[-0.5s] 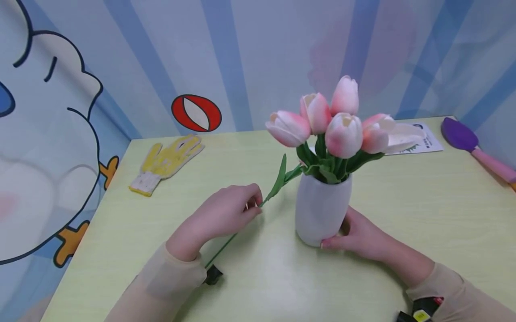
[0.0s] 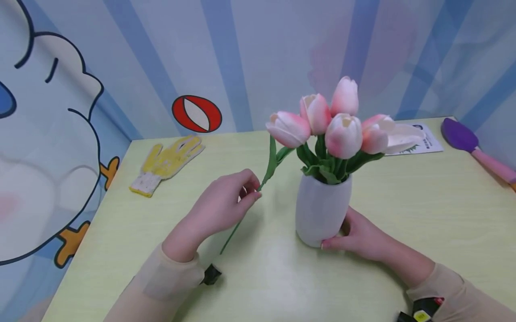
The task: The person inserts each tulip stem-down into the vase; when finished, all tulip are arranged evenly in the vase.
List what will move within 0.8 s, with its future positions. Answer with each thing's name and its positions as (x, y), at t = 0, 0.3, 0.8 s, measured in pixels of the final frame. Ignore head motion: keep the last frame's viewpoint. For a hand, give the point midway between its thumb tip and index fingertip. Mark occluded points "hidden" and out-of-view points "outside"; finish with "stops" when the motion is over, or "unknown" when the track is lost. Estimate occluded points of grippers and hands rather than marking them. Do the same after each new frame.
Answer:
pale pink tulip with green stem: (271, 167) (264, 154) hidden
left hand: (259, 192) (258, 181) unknown

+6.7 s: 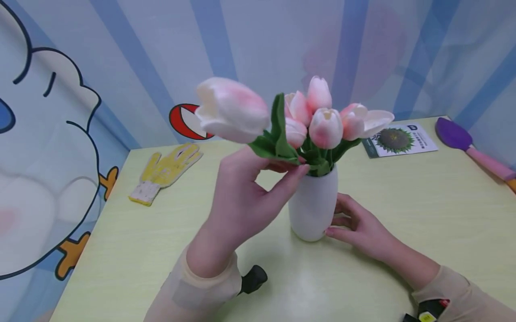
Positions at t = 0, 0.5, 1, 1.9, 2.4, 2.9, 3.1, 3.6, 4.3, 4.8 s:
pale pink tulip with green stem: (265, 140) (280, 145) (277, 141) (305, 145) (307, 147) (307, 148) (309, 151) (310, 156) (311, 157) (302, 153)
left hand: (299, 163) (302, 166) (275, 153) (301, 166) (301, 165) (299, 165) (300, 166) (300, 170) (300, 173) (294, 172)

